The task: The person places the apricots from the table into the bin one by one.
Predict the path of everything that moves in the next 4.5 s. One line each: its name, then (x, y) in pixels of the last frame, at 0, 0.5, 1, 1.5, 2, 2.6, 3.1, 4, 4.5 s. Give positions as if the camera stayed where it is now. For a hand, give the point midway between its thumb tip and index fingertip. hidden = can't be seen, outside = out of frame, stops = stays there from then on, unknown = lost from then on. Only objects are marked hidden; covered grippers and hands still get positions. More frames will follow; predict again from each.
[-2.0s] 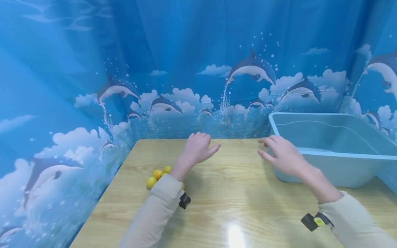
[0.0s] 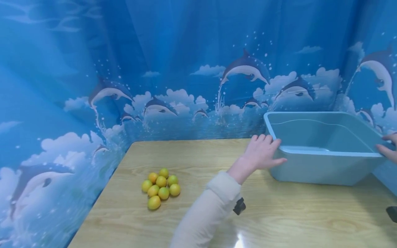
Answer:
light blue plastic bin: (321, 147) (323, 147) (317, 146) (305, 146) (296, 147) (282, 147) (270, 146) (252, 149) (246, 153)
left hand: (283, 151) (284, 151) (278, 150) (267, 150) (254, 150) (241, 151) (230, 152) (209, 158) (202, 163)

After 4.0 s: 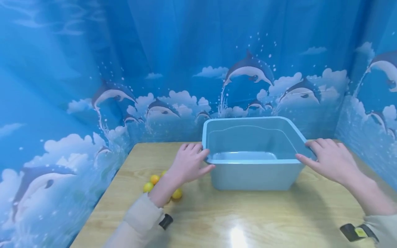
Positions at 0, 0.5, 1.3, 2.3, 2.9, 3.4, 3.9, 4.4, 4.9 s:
light blue plastic bin: (255, 152) (249, 156) (244, 164) (242, 167) stops
left hand: (211, 161) (204, 166) (196, 175) (192, 179) (192, 179) (192, 180) (181, 175) (161, 180) (155, 196)
right hand: (302, 151) (297, 156) (295, 166) (296, 174) (285, 186) (284, 188) (285, 192) (287, 196) (287, 197)

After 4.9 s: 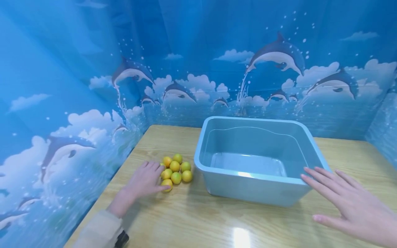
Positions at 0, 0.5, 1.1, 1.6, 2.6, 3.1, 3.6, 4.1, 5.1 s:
yellow apricot: (167, 185) (167, 185) (168, 188) (169, 174) (183, 139) (189, 128) (198, 120) (209, 116) (218, 159)
left hand: (166, 179) (166, 186) (168, 189) (168, 174) (182, 142) (188, 130) (197, 123) (208, 119) (220, 119)

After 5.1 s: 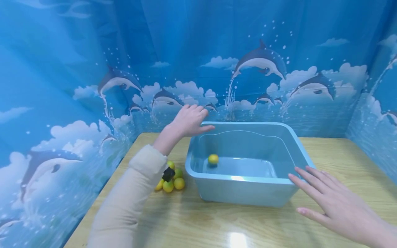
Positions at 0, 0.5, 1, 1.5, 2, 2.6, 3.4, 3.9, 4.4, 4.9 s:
yellow apricot: (179, 184) (179, 184) (179, 184) (179, 184) (179, 184) (179, 184) (179, 184) (180, 183) (174, 170) (166, 155)
left hand: (209, 124) (197, 130) (183, 138) (174, 151) (175, 170) (179, 182) (180, 186) (180, 184) (174, 173) (166, 156)

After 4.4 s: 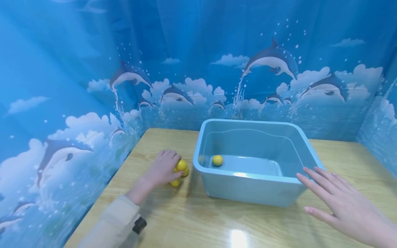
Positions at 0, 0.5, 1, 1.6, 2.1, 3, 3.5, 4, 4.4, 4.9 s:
yellow apricot: (182, 165) (174, 150) (179, 132) (188, 119) (200, 110) (220, 150) (220, 150) hidden hidden hidden
left hand: (181, 168) (174, 151) (178, 133) (188, 121) (200, 112) (213, 117) (201, 126) (188, 139) (180, 156) (184, 170)

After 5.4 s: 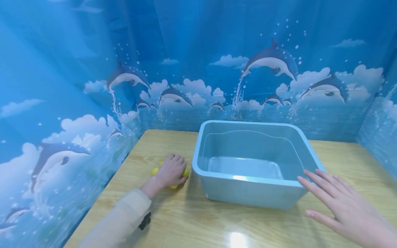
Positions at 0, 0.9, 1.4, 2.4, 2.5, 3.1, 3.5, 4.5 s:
yellow-green apricot: (184, 172) (183, 136) (190, 126) (207, 122) (209, 122) (215, 162) stops
left hand: (184, 172) (181, 137) (188, 126) (206, 123) (207, 123) (204, 124) (189, 131) (171, 158)

